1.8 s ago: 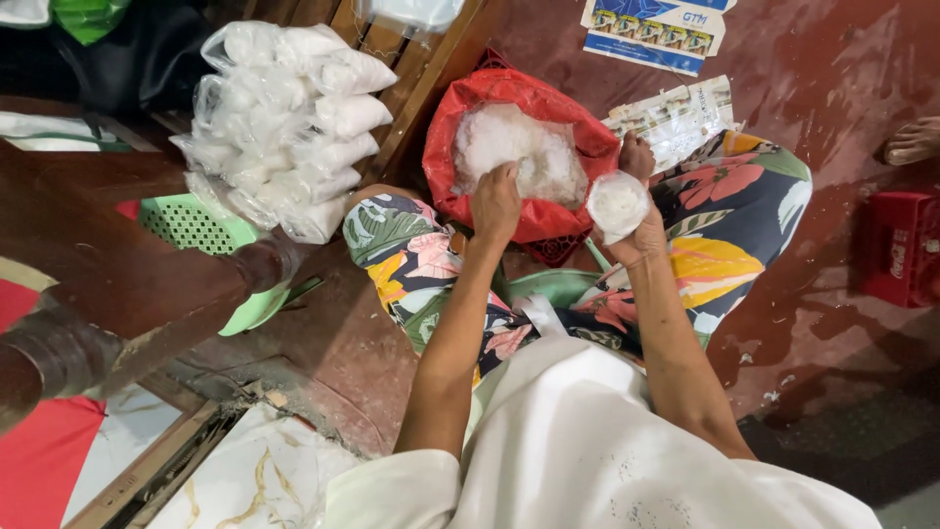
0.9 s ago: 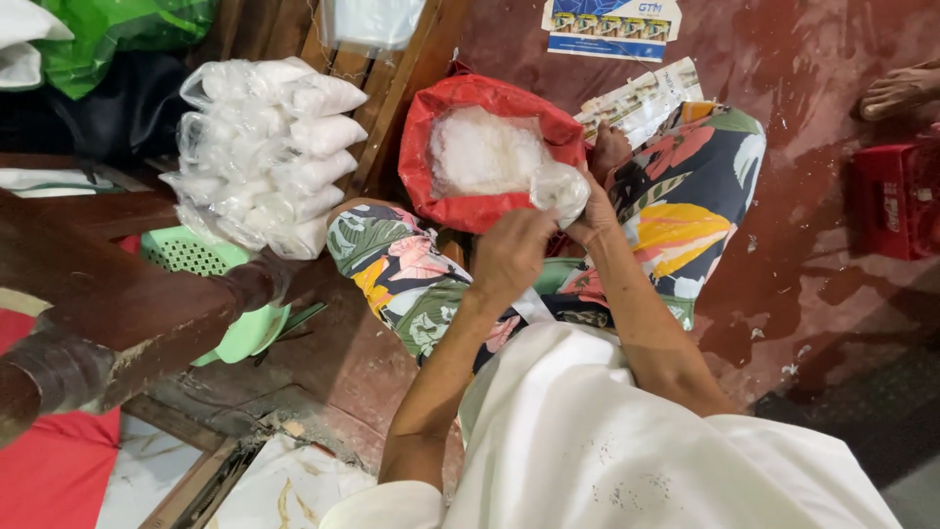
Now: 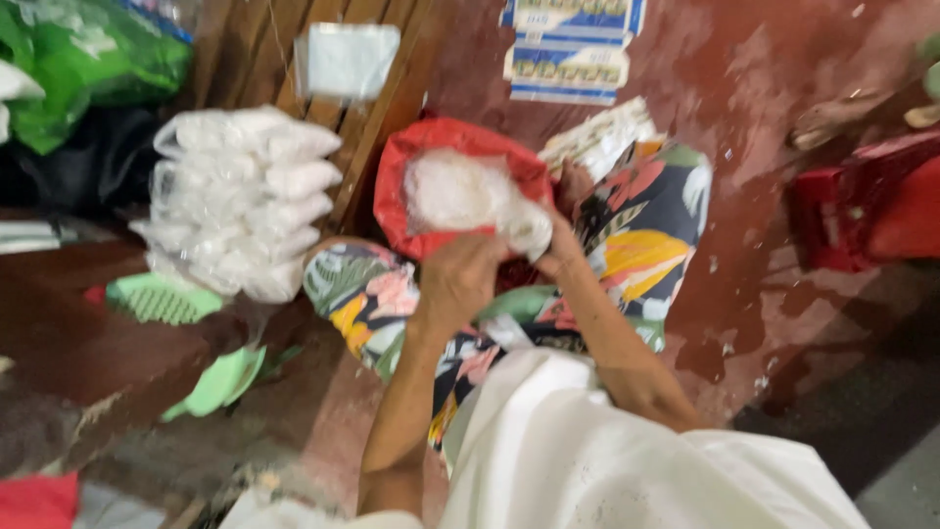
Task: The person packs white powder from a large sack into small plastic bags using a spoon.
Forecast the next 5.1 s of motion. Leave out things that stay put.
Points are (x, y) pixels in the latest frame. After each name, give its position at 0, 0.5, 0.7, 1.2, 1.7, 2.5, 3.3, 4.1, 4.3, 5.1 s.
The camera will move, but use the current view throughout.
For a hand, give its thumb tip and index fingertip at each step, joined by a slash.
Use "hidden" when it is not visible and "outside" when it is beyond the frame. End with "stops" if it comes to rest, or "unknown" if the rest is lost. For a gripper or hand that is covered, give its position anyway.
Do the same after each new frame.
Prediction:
gold metal spoon: (463, 206) (421, 178) (441, 175) (440, 212) (455, 223) (512, 247) (512, 242) (424, 171) (424, 156) (430, 176)
small clear plastic bag of white powder: (526, 228) (539, 225) (538, 225) (533, 225) (527, 218) (525, 225) (530, 220) (546, 217) stops
left hand: (498, 248)/(504, 251) (413, 182)/(414, 174) (437, 187)/(439, 175) (419, 220)/(429, 215) (429, 228)/(445, 228) (513, 267)/(521, 253) (510, 264)/(519, 251) (412, 175)/(412, 168) (417, 167)/(417, 151) (425, 188)/(426, 175)
right hand: (540, 192)/(517, 202) (556, 191)/(536, 208) (557, 191)/(536, 208) (552, 191)/(533, 210) (546, 182)/(526, 201) (544, 191)/(514, 197) (549, 185)/(513, 189) (561, 184)/(541, 197) stops

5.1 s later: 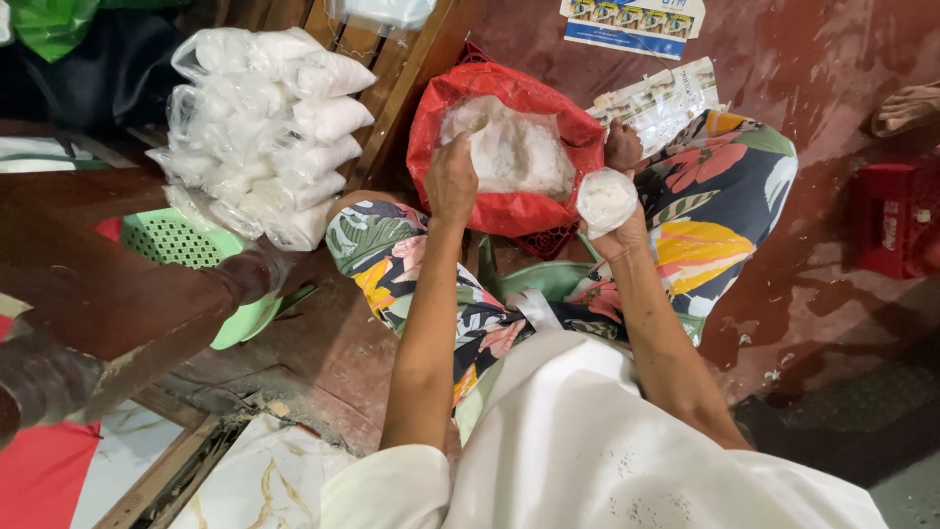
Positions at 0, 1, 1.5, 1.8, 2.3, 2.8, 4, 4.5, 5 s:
gold metal spoon: (473, 134) (471, 159) (495, 171) (508, 177) stops
small clear plastic bag of white powder: (605, 200) (588, 191) (580, 196) (593, 193) (581, 197) (577, 215) (572, 216) (562, 223) (573, 244)
left hand: (469, 150)/(471, 135) (438, 163)/(459, 158) (565, 259)/(579, 237) (510, 210)/(518, 188) (608, 231)/(593, 201) (601, 225)/(590, 236) (586, 225)/(576, 208) (554, 224)/(551, 212) (557, 228)/(550, 218)
right hand: (623, 170)/(600, 186) (619, 155)/(587, 166) (602, 161)/(572, 164) (624, 156)/(589, 170) (614, 155)/(571, 159) (587, 179)/(554, 192) (594, 178)/(554, 188) (595, 185)/(562, 194) (594, 186)/(571, 199)

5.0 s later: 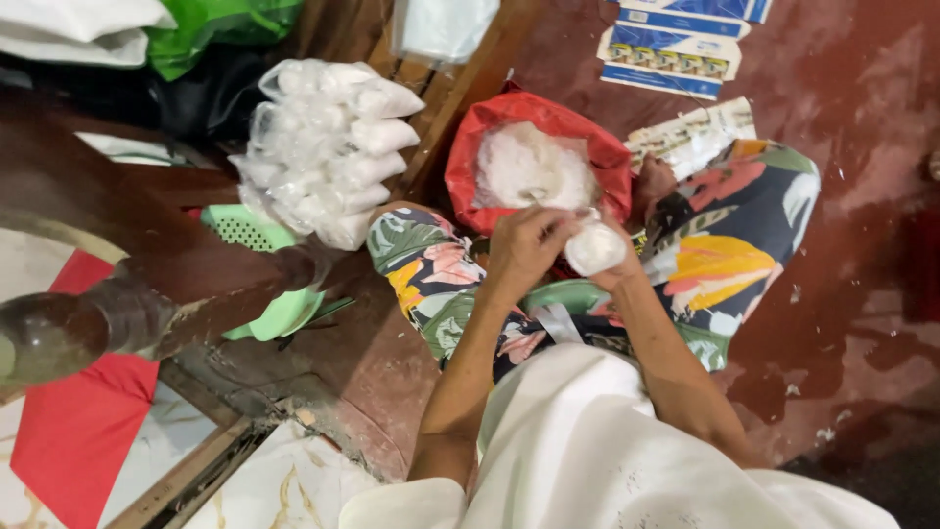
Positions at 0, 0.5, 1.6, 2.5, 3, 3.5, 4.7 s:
gold metal spoon: (536, 198) (537, 208) hidden hidden (545, 161) (494, 161) (598, 228)
small clear plastic bag of white powder: (593, 247) (639, 217) (630, 215) (599, 203) (609, 209) (633, 208) (614, 212)
left hand: (576, 225)/(570, 216) (543, 242)/(546, 215) (490, 180)/(487, 175) (558, 213)/(566, 206) (492, 175)/(504, 175) (479, 162)/(480, 152) (590, 238)/(606, 229)
right hand: (618, 198)/(595, 209) (669, 179)/(645, 200) (654, 178)/(629, 201) (630, 174)/(599, 190) (637, 178)/(607, 193) (654, 189)/(632, 199) (642, 183)/(612, 191)

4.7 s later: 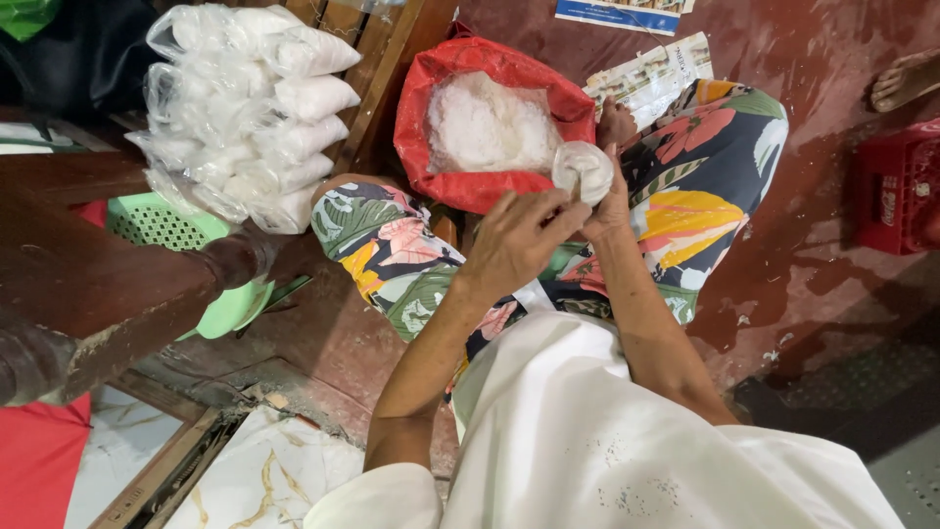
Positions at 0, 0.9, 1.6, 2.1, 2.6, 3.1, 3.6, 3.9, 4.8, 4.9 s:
gold metal spoon: (571, 197) (427, 100) (443, 110) (450, 109) (458, 107) (466, 105) hidden hidden hidden hidden
small clear plastic bag of white powder: (583, 172) (641, 167) (639, 167) (641, 157) (645, 159) (647, 152) stops
left hand: (565, 212)/(581, 201) (416, 106)/(413, 98) (442, 124)/(441, 121) (468, 139)/(466, 144) (442, 146)/(439, 143) (451, 116)/(450, 121) (455, 156)/(449, 157) (458, 137)/(453, 140) (469, 158)/(458, 150) (474, 157)/(460, 146)
right hand: (611, 138)/(580, 149) (672, 132)/(633, 147) (670, 126)/(631, 153) (674, 122)/(625, 142) (679, 120)/(642, 148) (679, 116)/(646, 145) (679, 115)/(648, 144) (680, 112)/(651, 141) stops

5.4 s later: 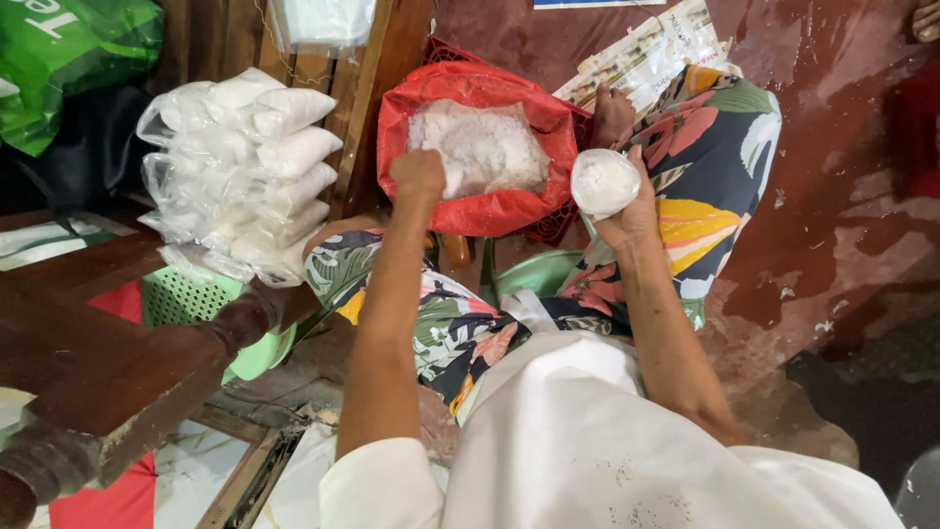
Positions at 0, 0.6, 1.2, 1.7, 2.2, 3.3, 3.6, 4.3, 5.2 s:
gold metal spoon: hidden hidden hidden hidden hidden (440, 178) (423, 178) (449, 180) (487, 275)
small clear plastic bag of white powder: (604, 182) (607, 182) (605, 183) (602, 199) (611, 216) (602, 241) (589, 237) (577, 223) (551, 225)
left hand: (435, 176)/(431, 176) (461, 202)/(455, 195) (448, 169)/(447, 170) (474, 191)/(478, 195) (471, 181)/(472, 178) (435, 187)/(439, 186) (400, 187)/(412, 174) (416, 179)/(434, 172) (457, 305)/(466, 290)
right hand: (638, 140)/(610, 164) (641, 141)/(612, 162) (640, 144)/(609, 164) (634, 157)/(602, 176) (628, 178)/(587, 201) (627, 211)/(587, 230) (609, 212)/(571, 215) (596, 204)/(567, 201) (581, 189)/(546, 195)

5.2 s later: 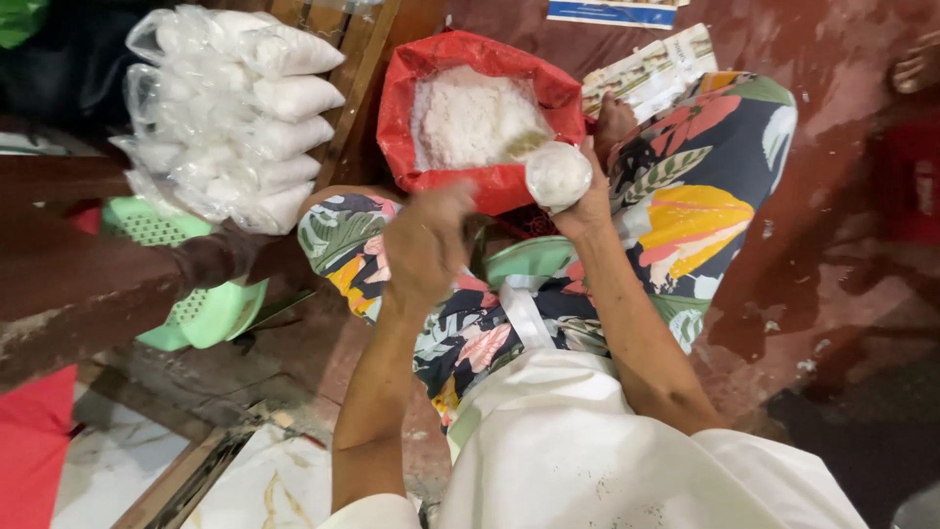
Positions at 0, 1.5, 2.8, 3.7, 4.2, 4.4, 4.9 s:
gold metal spoon: (499, 160) (487, 130) (452, 133) (449, 122) (556, 185) (572, 187) (462, 134)
small clear plastic bag of white powder: (558, 175) (575, 164) (591, 159) (571, 162) (570, 172) (571, 173) (577, 164)
left hand: (462, 189)/(472, 181) (442, 130)/(464, 124) (425, 126)/(433, 129) (402, 118)/(427, 114) (555, 218)/(565, 197) (563, 221)/(575, 206) (448, 145)/(449, 135)
right hand: (595, 135)/(556, 143) (614, 126)/(583, 147) (632, 122)/(598, 147) (612, 130)/(582, 152) (610, 132)/(577, 153) (608, 136)/(573, 154) (620, 130)/(582, 149)

